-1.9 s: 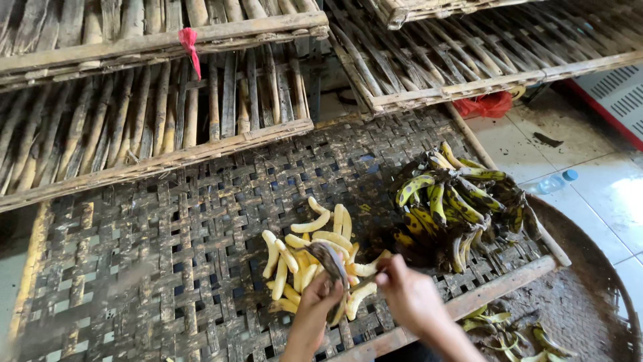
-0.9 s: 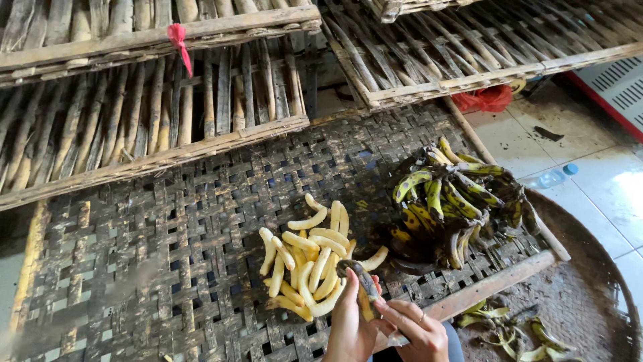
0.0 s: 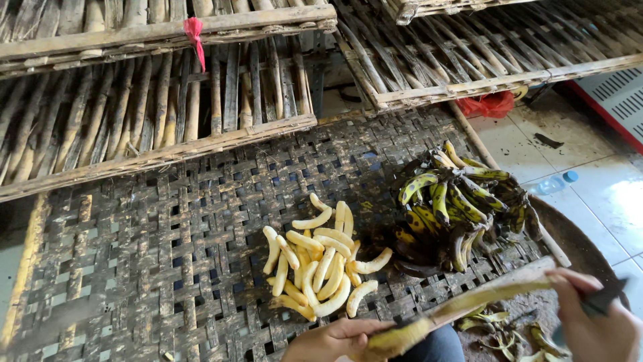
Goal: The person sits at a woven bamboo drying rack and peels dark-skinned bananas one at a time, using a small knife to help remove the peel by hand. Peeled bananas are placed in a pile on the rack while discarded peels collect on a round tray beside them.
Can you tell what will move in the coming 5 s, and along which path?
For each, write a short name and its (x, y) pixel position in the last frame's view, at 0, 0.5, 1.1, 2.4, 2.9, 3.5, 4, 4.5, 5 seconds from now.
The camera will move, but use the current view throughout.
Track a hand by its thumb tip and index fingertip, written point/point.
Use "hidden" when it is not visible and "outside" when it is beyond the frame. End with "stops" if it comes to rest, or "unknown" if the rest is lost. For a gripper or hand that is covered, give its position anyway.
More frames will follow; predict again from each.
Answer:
small knife with teal handle: (599, 301) (578, 312) (416, 303) (397, 314) (406, 303) (403, 295) (395, 296) (385, 298) (375, 305)
dark brown ripe banana: (397, 339) (405, 303) (384, 297) (365, 295) (369, 290) (367, 278) (349, 280) (363, 283) (366, 271)
left hand: (364, 340)/(388, 333) (387, 310)/(400, 299) (373, 300)/(374, 296) (345, 284)/(343, 281) (342, 285)/(336, 280) (352, 288)/(341, 268) (360, 288)/(337, 261) (354, 285)/(337, 261) (364, 294)/(336, 269)
right hand: (557, 278)/(556, 269) (551, 299)/(554, 292) (395, 294)/(388, 294) (367, 308)/(372, 289) (374, 302)/(379, 287) (376, 304)/(375, 279) (365, 301)/(365, 281) (371, 284)/(371, 277) (372, 278)/(372, 266)

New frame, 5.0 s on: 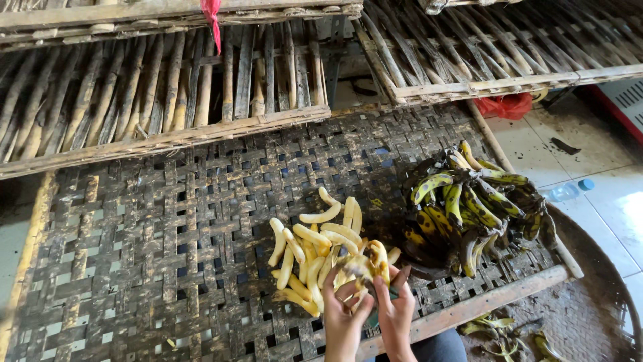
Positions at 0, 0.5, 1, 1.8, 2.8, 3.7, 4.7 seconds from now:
small knife with teal handle: (380, 305) (377, 297) (385, 298) hidden (435, 307) hidden outside
dark brown ripe banana: (372, 269) (357, 289) (345, 288) (336, 301) stops
small bunch of blackened bananas: (425, 234) (425, 234) (425, 234) (428, 239) (430, 271) stops
left hand: (369, 293)/(342, 265) (353, 293)/(334, 277) (340, 288)/(334, 279) (446, 278)/(432, 263) (422, 311)/(411, 305) (413, 303)/(402, 291) (416, 311)/(411, 290)
right hand: (378, 277)/(379, 264) (366, 272)/(359, 268) (367, 293)/(373, 272) (525, 319)/(545, 305) (434, 311)/(432, 290) (513, 318)/(514, 317) (468, 324)/(477, 303)

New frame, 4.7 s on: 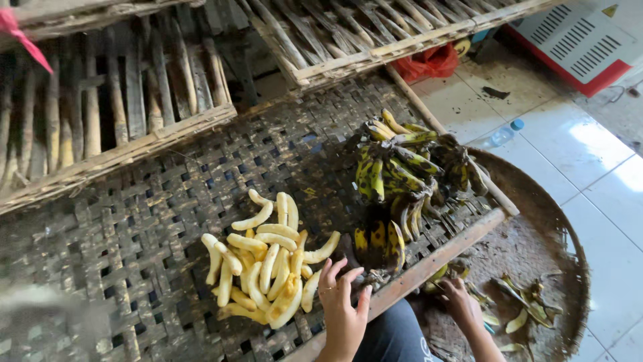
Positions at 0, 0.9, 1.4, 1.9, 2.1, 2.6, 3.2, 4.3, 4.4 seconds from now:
small knife with teal handle: (485, 325) hidden hidden hidden (371, 291) (370, 199) (357, 271) (423, 314) (479, 299)
black-blotched yellow banana: hidden (330, 268) (325, 279) (304, 274) (304, 274) (313, 289) (328, 268) (288, 278) (259, 282)
left hand: (368, 289)/(358, 270) (333, 273)/(332, 262) (328, 285)/(319, 269) (299, 275)/(303, 257) (302, 273)/(306, 253) (316, 283)/(322, 270) (313, 262)/(325, 252) (281, 266)/(284, 257) (260, 270)/(260, 259)
right hand: (426, 286)/(431, 264) (375, 280)/(372, 258) (364, 290)/(361, 268) (339, 293)/(338, 277) (333, 281)/(332, 270) (364, 207)/(368, 202) (339, 263)/(340, 263) (438, 269)/(428, 270) (477, 270)/(466, 269)

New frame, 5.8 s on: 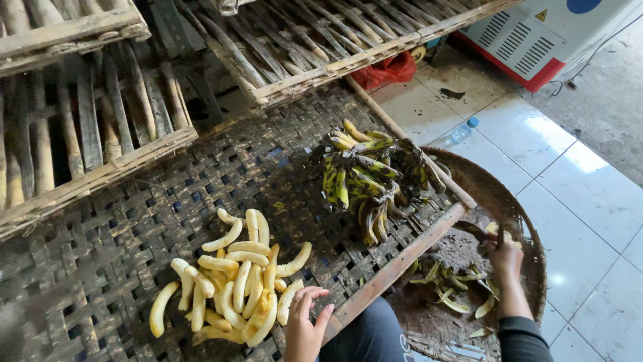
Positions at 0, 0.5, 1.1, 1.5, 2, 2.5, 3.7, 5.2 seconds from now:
small knife with teal handle: (500, 237) (442, 316) (400, 304) (359, 293) (335, 308) (311, 323) (368, 300) hidden
green spotted banana: hidden hidden (364, 280) (321, 287) (312, 287) (315, 301) (327, 305) (378, 295)
small bunch of blackened bananas: (490, 236) (473, 238) stops
left hand: (331, 305)/(325, 292) (344, 304)/(339, 294) (362, 290)/(360, 268) (294, 289)/(303, 271) (285, 292)/(294, 273) (309, 298)/(310, 268) (317, 288)/(330, 280) (388, 285)/(369, 269)
right hand: (475, 231)/(479, 218) (399, 275)/(402, 257) (373, 301)/(376, 273) (367, 296)/(364, 268) (342, 294)/(339, 281) (318, 318)/(316, 310) (339, 295)/(335, 282) (377, 280)/(383, 271)

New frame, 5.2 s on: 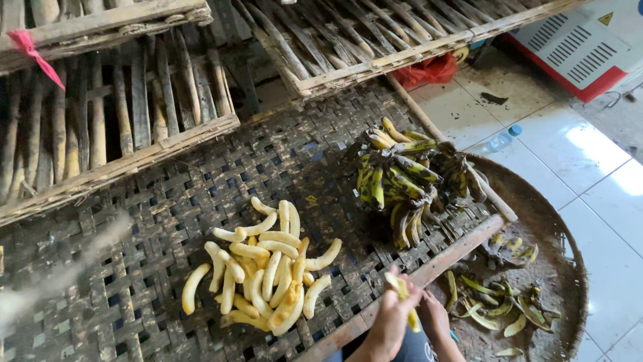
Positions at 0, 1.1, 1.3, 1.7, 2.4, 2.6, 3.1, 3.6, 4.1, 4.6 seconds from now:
small knife with teal handle: hidden (379, 297) (373, 296) (363, 289) (384, 312) (393, 321) (387, 310) (383, 312) (412, 310) (394, 299)
green spotted banana: (404, 300) (234, 235) stops
green and black banana: hidden (359, 292) (359, 288) (350, 299) (317, 277) (323, 280) (321, 285) (320, 288) (350, 282) (357, 293)
left hand: (417, 291)/(396, 272) (365, 298)/(359, 272) (354, 300)/(356, 273) (341, 297)/(346, 287) (310, 278)/(319, 264) (318, 279)/(325, 269) (326, 285)/(324, 273) (317, 281)/(323, 272) (348, 277)/(348, 273) (351, 289)/(362, 285)
right hand: (403, 284)/(410, 276) (381, 300)/(378, 274) (372, 298)/(374, 276) (369, 281)/(357, 279) (447, 284)/(452, 261) (369, 323)/(364, 290) (361, 312)/(350, 297) (353, 309)/(345, 287) (380, 301)/(375, 286) (482, 248)/(485, 234)

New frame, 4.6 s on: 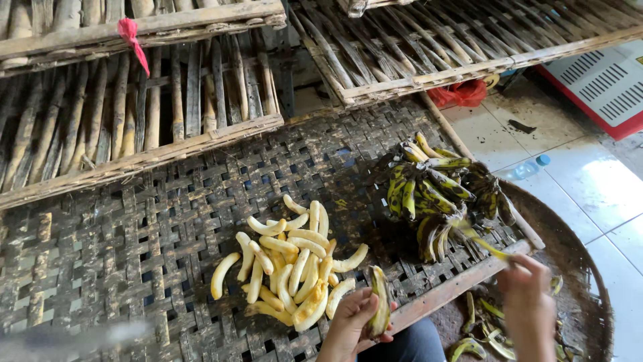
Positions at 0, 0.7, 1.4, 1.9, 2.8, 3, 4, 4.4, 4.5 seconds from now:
small knife with teal handle: (417, 310) (393, 293) (409, 301) (396, 306) (461, 349) (450, 343) (401, 315) (404, 331) (404, 331)
green and black banana: (379, 300) (374, 288) (370, 291) (363, 285) (278, 255) stops
left hand: (374, 295)/(384, 293) (382, 297)/(379, 282) (370, 294)/(374, 281) (364, 286)/(361, 272) (301, 269)/(275, 252) (309, 273)/(299, 259) (359, 289)/(359, 287) (350, 290)/(345, 291) (350, 289)/(345, 291)
right hand: (510, 269)/(513, 255) (391, 299)/(395, 283) (389, 284)/(388, 283) (388, 280)/(381, 284) (444, 283)/(453, 285) (458, 264)/(465, 274) (397, 319)/(407, 294) (380, 327)/(379, 305) (378, 327)/(377, 306)

